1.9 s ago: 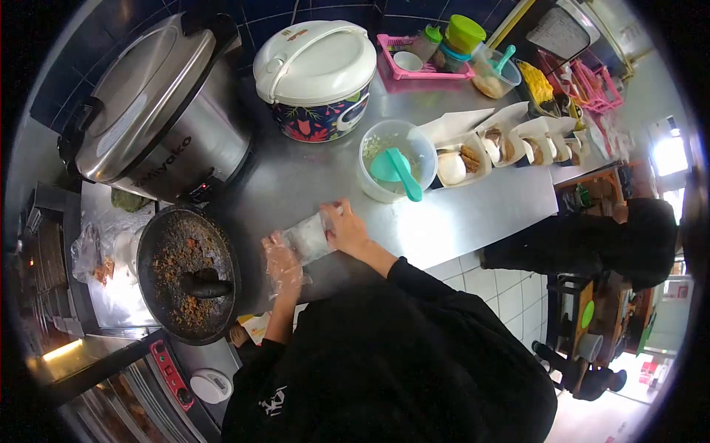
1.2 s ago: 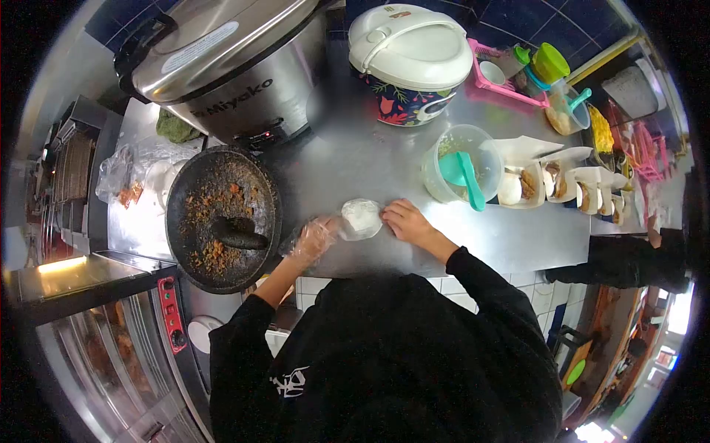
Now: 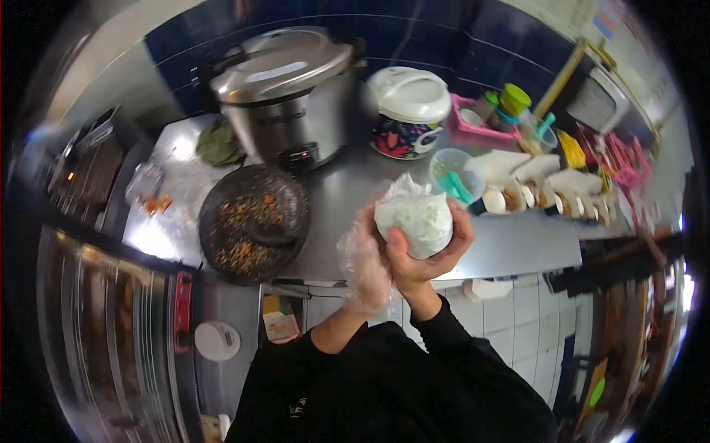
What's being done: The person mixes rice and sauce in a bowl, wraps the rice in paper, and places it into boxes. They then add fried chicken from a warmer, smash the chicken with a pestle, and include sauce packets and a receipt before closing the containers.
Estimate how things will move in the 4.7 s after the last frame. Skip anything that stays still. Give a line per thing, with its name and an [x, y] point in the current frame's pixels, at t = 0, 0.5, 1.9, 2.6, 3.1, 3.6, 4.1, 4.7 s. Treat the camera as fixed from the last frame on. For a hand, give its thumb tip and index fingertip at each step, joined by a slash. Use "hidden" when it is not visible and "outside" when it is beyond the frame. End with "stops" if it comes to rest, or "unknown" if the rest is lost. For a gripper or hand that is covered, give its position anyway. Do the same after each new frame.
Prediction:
paper-wrapped rice portion: [414, 221] [364, 257] hidden hidden hidden [375, 272] [375, 272] [366, 262]
red and white takeaway box: hidden hidden hidden outside outside hidden hidden [331, 326]
left hand: [383, 236]/[387, 205] [339, 356]/[324, 342] unknown
right hand: [382, 233]/[443, 208] [357, 257]/[373, 240] unknown

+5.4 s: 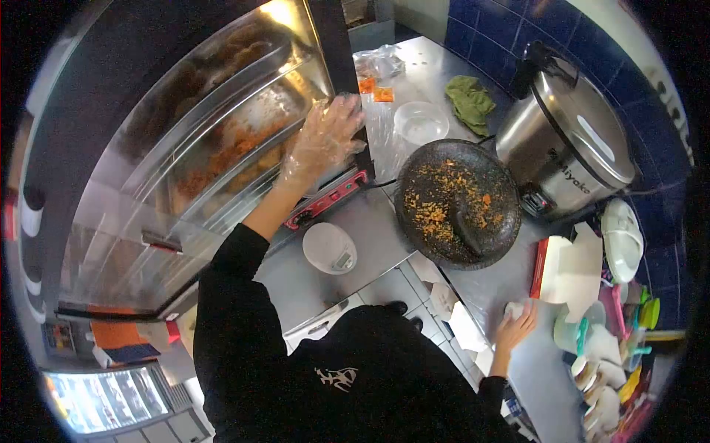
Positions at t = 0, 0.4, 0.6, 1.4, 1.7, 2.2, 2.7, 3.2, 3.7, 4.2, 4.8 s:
paper-wrapped rice portion: [514, 311] [516, 313] [516, 314] [519, 283] [521, 277] [526, 269] stops
red and white takeaway box: [566, 271] [566, 271] [566, 271] [566, 271] [566, 271] [540, 282] stops
piece of fried chicken: hidden hidden hidden hidden hidden [369, 216] [450, 187] [481, 180] stops
black stone pestle: [467, 229] [467, 229] [467, 229] [467, 229] [467, 229] [467, 229] [469, 217] [538, 174] [488, 194] [488, 178] [481, 209]
sliding glass warmer door: [244, 138] [206, 179] [170, 210] [145, 246] stops
left hand: [355, 146]/[361, 112] [323, 159]/[322, 129] [285, 177]/[277, 157] [286, 158]/[256, 158] [286, 149]/[263, 146] [369, 222]/[367, 205] [445, 207]/[441, 184] [434, 196]/[427, 182] [428, 192]/[425, 182] [425, 194]/[423, 181] [422, 196]/[416, 180]
right hand: [515, 312]/[529, 301] [504, 319]/[520, 302] [506, 320]/[522, 302] [514, 282]/[520, 270] [519, 276]/[536, 269] [530, 268]/[540, 271] [472, 231]/[483, 218] [506, 182]/[514, 168] [485, 195]/[491, 185] [481, 177]/[487, 170] [477, 209]/[486, 201]

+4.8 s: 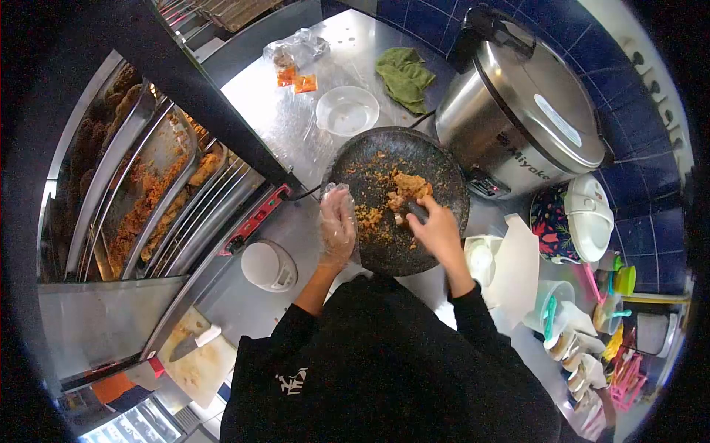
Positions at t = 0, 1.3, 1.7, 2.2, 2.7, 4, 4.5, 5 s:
piece of fried chicken: [408, 192] [400, 177] [499, 277] [476, 290] stops
black stone pestle: [417, 212] [432, 233] [404, 226] stops
left hand: [346, 209]/[337, 192] [403, 164]/[415, 156] [496, 301]/[513, 285] [397, 338]/[393, 311] [231, 398]/[213, 385] [464, 336]/[476, 303] [457, 278]/[468, 261] [484, 252]/[494, 241]
right hand: [411, 215]/[422, 202] [431, 252]/[450, 238] [418, 327]/[430, 315] [412, 354]/[404, 349] unknown

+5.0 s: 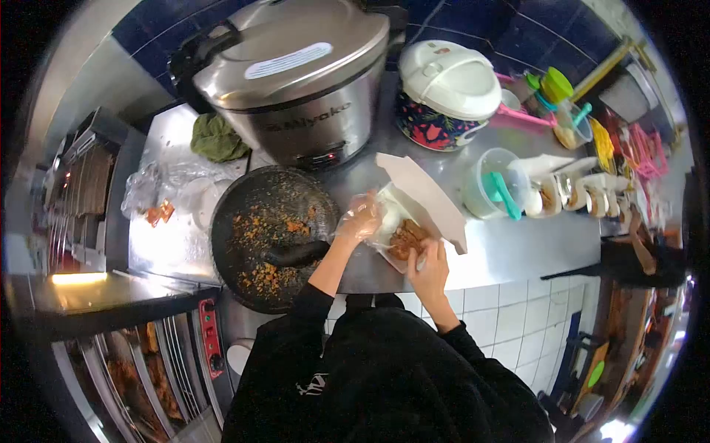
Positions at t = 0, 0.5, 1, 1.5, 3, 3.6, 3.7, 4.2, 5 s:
red and white takeaway box: [413, 218] [491, 245] [527, 240] stops
left hand: [377, 209]/[375, 192] [465, 263]/[446, 241] [369, 387]/[361, 381] outside/[403, 441] outside outside outside outside [529, 364]/[527, 362]
right hand: [413, 254]/[424, 239] [518, 260]/[522, 251] [375, 369]/[362, 370] outside unknown

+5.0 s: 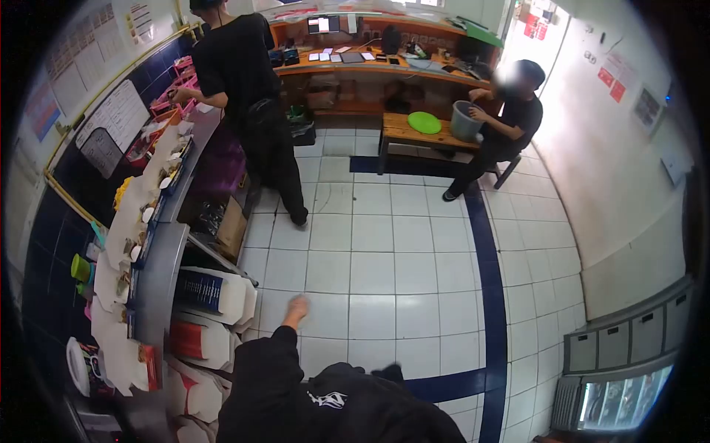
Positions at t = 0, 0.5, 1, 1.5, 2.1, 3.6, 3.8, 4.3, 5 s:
left hand: [306, 306]/[306, 306] [315, 317]/[311, 320] [316, 220]/[310, 226] [315, 142]/[294, 142] [311, 104]/[307, 109] [331, 115]/[331, 118] stops
right hand: [429, 369]/[428, 366] [433, 271]/[435, 275] [371, 126]/[370, 125] [401, 140]/[402, 141] [339, 50]/[338, 50] [338, 62]/[338, 64] [336, 61]/[336, 63] [330, 55]/[329, 56] [334, 52]/[332, 51]

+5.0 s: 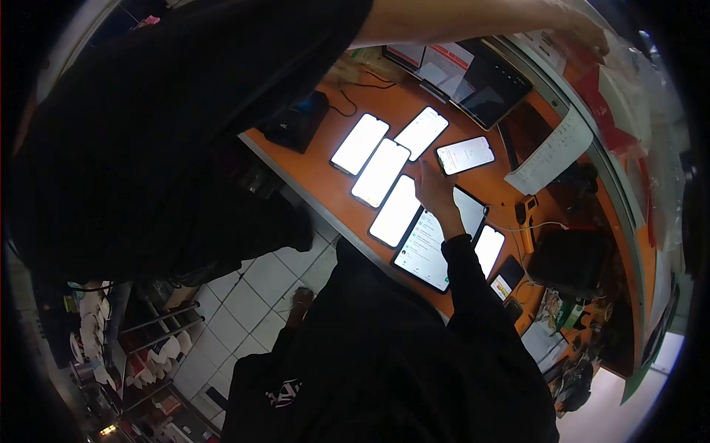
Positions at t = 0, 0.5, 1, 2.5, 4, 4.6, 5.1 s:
left hand: [313, 293]/[308, 291] [310, 294]/[307, 295] [309, 294]/[309, 294] [312, 294]/[310, 294] [294, 262]/[293, 262] [286, 269]/[282, 266] [286, 279]/[282, 274]
right hand: [419, 175]/[425, 159] [398, 164]/[404, 142] [402, 178]/[396, 171] [409, 178]/[412, 155] [407, 175]/[417, 156] [410, 172]/[422, 152] [409, 172]/[421, 161]

